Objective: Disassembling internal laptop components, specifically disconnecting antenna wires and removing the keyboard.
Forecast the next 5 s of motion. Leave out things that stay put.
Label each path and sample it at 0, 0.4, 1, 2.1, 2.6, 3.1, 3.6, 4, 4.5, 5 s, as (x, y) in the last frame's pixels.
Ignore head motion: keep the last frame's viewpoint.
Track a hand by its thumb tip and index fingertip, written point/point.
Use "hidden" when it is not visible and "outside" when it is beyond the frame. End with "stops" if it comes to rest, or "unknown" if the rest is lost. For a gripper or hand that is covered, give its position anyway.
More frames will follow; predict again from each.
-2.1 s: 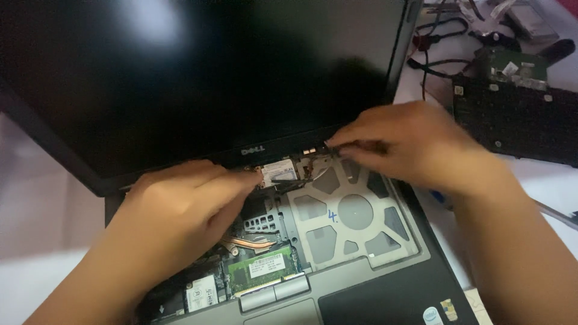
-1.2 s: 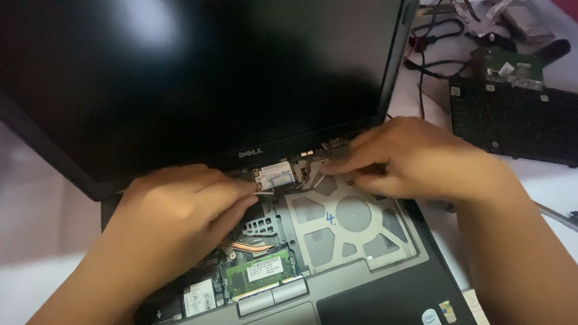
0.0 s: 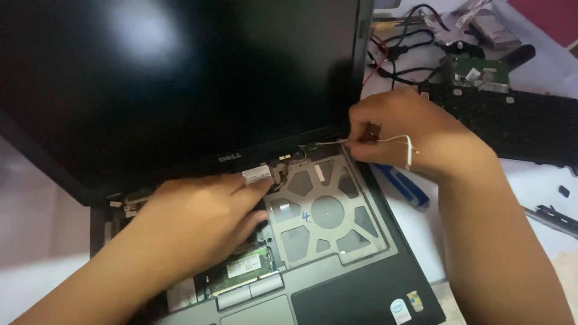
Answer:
white and grey antenna wires: (372, 141) (373, 141) (372, 138) (352, 163) (363, 158) (332, 194) (381, 166) (378, 177) (363, 185) (366, 187)
left hand: (259, 217)/(264, 181) (312, 198)/(307, 148) (311, 186)/(321, 144) (311, 182)/(321, 147) (313, 184)/(321, 150) (318, 184)/(321, 147) (319, 187)/(322, 147) (319, 189)/(318, 149) (313, 192)/(315, 148) (311, 193)/(315, 149)
right hand: (354, 151)/(360, 155) (357, 149)/(361, 151) (355, 144)/(357, 146) (356, 160)/(346, 160) (358, 171)/(355, 171) (364, 171)/(344, 177) (348, 151)/(345, 150) (347, 152)/(346, 159) (343, 151)/(333, 151) (342, 156)/(331, 152)

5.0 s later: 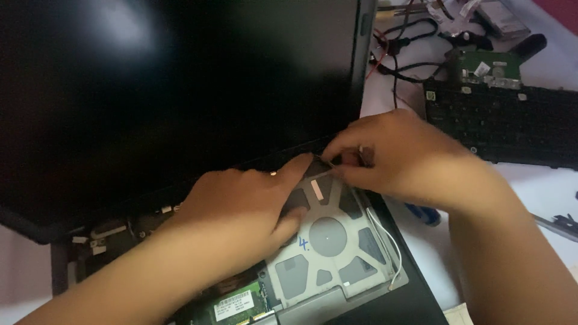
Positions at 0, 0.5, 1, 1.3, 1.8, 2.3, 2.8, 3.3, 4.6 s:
white and grey antenna wires: (366, 208) (355, 214) (360, 211) (359, 213) (370, 219) (369, 222) (364, 216) (352, 226) (336, 226)
left hand: (302, 217)/(306, 163) (305, 214)/(309, 159) (315, 241)/(343, 188) (313, 242)/(339, 200) (350, 314)/(374, 237) (348, 310)/(385, 252) (355, 297)/(357, 263) (303, 304)/(304, 275) (219, 260)/(236, 251)
right hand: (337, 172)/(325, 166) (345, 183)/(342, 184) (354, 187)/(339, 180) (353, 190)/(346, 184) (368, 204)/(350, 188) (365, 205)/(348, 185) (361, 202)/(344, 183) (352, 204)/(349, 203) (339, 234)/(343, 234)

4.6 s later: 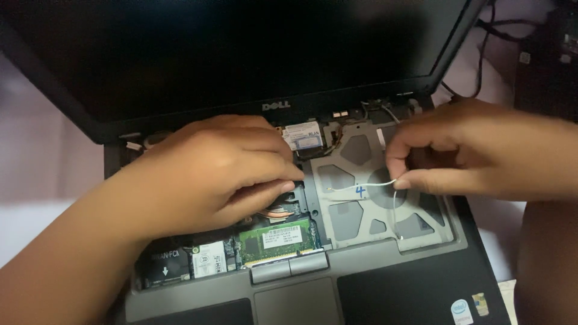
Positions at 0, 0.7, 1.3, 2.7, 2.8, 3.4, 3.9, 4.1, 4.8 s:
white and grey antenna wires: (396, 182) (387, 174) (415, 176) (353, 182) (351, 182) (343, 190) (341, 193) (341, 188) (331, 183)
left hand: (288, 186)/(304, 181) (293, 191)/(308, 176) (290, 190)/(304, 175) (303, 198)/(327, 168) (305, 198)/(318, 177) (290, 179)/(311, 164) (295, 218)/(298, 210) (264, 198)/(284, 183) (241, 166)/(263, 163)
right hand: (399, 190)/(401, 192) (391, 185)/(390, 182) (438, 155)/(419, 140) (349, 196)/(345, 185) (346, 196)/(346, 185) (339, 206)/(337, 198) (342, 209)/(342, 207) (339, 205)/(336, 200) (331, 195)/(330, 195)

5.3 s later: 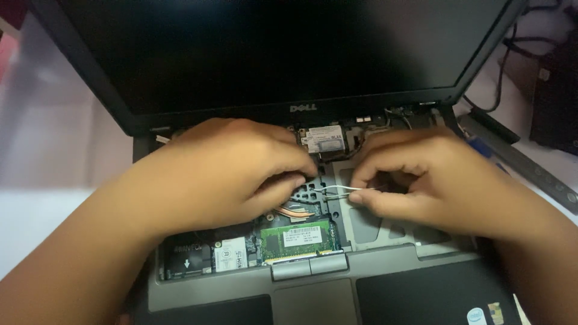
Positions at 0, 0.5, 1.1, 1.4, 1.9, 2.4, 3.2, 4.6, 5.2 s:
white and grey antenna wires: (358, 190) (346, 192) (340, 192) (339, 196) (338, 194) (338, 194) (329, 197) (319, 198) (377, 182)
left hand: (293, 183)/(310, 181) (293, 192)/(312, 185) (309, 195)/(304, 195) (306, 199)/(303, 197) (308, 199)/(303, 196) (309, 194)/(314, 193) (292, 181)/(316, 179) (280, 191)/(317, 190) (304, 203)/(329, 190)
right hand: (355, 201)/(350, 201) (341, 204)/(341, 200) (333, 199)/(339, 195) (333, 202)/(326, 191) (344, 201)/(318, 189) (341, 204)/(329, 193) (343, 208)/(327, 190) (336, 221)/(324, 211) outside

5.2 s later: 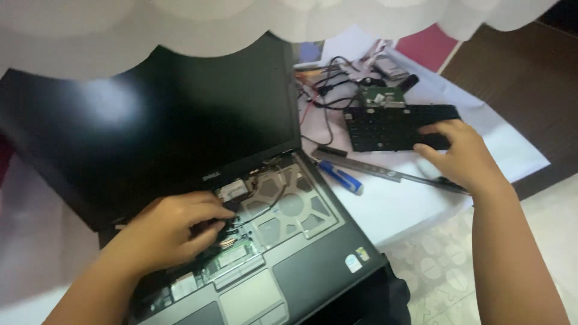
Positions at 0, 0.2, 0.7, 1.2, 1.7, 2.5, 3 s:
black laptop keyboard: (403, 127) (403, 127) (402, 131) (398, 130) (425, 121) (251, 241) (241, 255)
left hand: (219, 229)/(235, 218) (222, 230)/(236, 219) (225, 227)/(237, 215) (223, 229)/(238, 215) (223, 229)/(238, 216) (138, 291)/(113, 262) outside/(141, 302)
right hand: (418, 147)/(420, 133) (442, 138)/(454, 135) (425, 147)/(475, 122) (417, 140)/(465, 121) (485, 120)/(491, 118) (324, 197)/(321, 167) (307, 273)/(286, 225)

